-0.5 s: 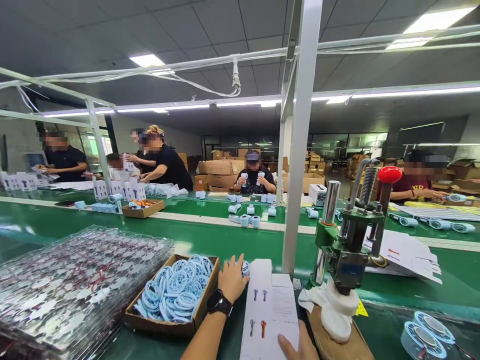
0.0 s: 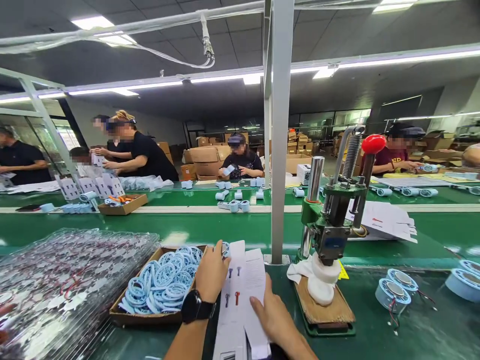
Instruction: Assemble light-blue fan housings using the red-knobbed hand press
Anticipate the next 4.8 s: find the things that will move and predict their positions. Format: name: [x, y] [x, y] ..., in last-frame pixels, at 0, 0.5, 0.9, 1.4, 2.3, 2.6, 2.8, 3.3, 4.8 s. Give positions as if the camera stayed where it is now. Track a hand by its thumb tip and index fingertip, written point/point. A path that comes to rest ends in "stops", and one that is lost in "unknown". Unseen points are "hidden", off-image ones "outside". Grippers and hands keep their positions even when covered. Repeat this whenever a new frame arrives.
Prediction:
stack of flat white printed cartons: [241, 305] [232, 300] stops
light-blue fan housing: [224, 250] [282, 274] [286, 290] [276, 283] stops
light-blue fan housing: hidden hidden hidden hidden [273, 354] [299, 346] [325, 353] [330, 352] [298, 326]
light-blue round fan grille: hidden hidden hidden hidden [180, 278] [238, 328] [293, 345] [290, 331] [299, 320]
left hand: [226, 258]/[223, 243] [285, 288]/[280, 266] [282, 296]/[277, 274] [206, 284]/[213, 275] [190, 272]/[184, 274] [243, 324]/[241, 308] outside/[295, 321] [292, 347]/[292, 302] [308, 316]/[294, 293]
right hand: [258, 303]/[261, 279] [306, 316]/[304, 291] [298, 311]/[283, 287] [291, 317]/[280, 313] outside/[259, 351] outside/[283, 332] outside/[325, 334] outside/[324, 321] [362, 282]/[350, 244]

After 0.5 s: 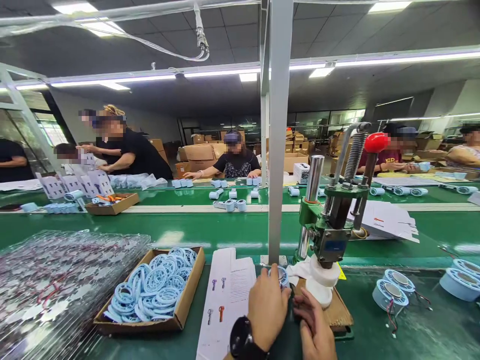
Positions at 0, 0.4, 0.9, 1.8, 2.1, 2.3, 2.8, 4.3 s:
light-blue fan housing: [281, 277] [284, 293] [274, 286] stops
light-blue fan housing: hidden hidden hidden [270, 358] [296, 348] [322, 355] [327, 355] [295, 329]
light-blue round fan grille: hidden hidden hidden [172, 281] [234, 333] [290, 347] [287, 333] [296, 322]
left hand: [283, 290]/[277, 267] [279, 298]/[274, 275] [200, 287]/[208, 277] [183, 274]/[177, 276] [239, 329]/[237, 312] outside/[292, 323] [289, 350]/[289, 304] [306, 320]/[292, 295]
right hand: [304, 318]/[302, 292] [296, 313]/[280, 289] [288, 320]/[277, 315] outside/[255, 357] outside/[280, 336] outside/[323, 338] outside/[322, 324] [365, 288]/[353, 248]

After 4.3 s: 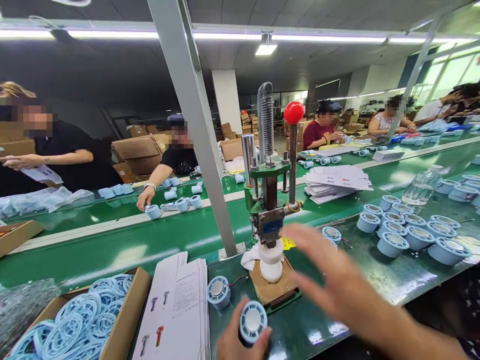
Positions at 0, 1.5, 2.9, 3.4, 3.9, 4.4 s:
light-blue fan housing: [218, 291] [218, 291] [218, 291] [272, 328] [292, 330] [260, 340]
light-blue fan housing: [253, 324] [320, 264] stops
light-blue round fan grille: [253, 318] [320, 259] stops
light-blue round fan grille: hidden [234, 306] outside outside [253, 330] [251, 338]
left hand: [258, 315]/[246, 293] [224, 334]/[237, 289] outside outside/[246, 330] [256, 338]/[246, 304] [249, 355]/[243, 308]
right hand: [295, 275]/[279, 240] [295, 209]/[312, 176] [290, 295]/[280, 279] [276, 338]/[263, 307] [297, 350]/[286, 312] [262, 356]/[258, 306]

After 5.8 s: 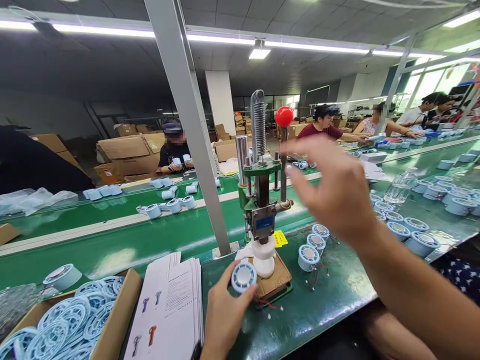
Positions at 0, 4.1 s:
light-blue fan housing: [244, 279] [310, 264]
light-blue round fan grille: [244, 275] [311, 260]
left hand: [250, 287]/[240, 266] [177, 338]/[171, 323]
right hand: [289, 168]/[279, 155] [259, 355]/[240, 333]

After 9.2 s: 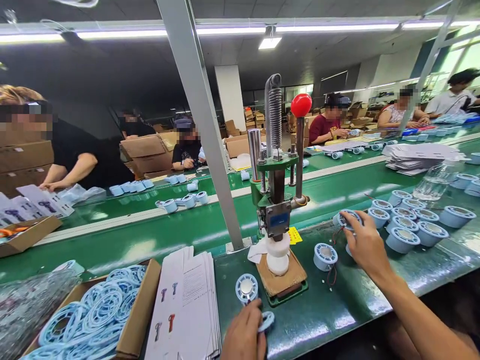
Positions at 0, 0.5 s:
light-blue fan housing: [350, 221] [360, 245]
light-blue round fan grille: [351, 216] [361, 240]
light-blue fan housing: [247, 289] [293, 322]
right hand: [347, 228]/[341, 214] [313, 339]/[282, 327]

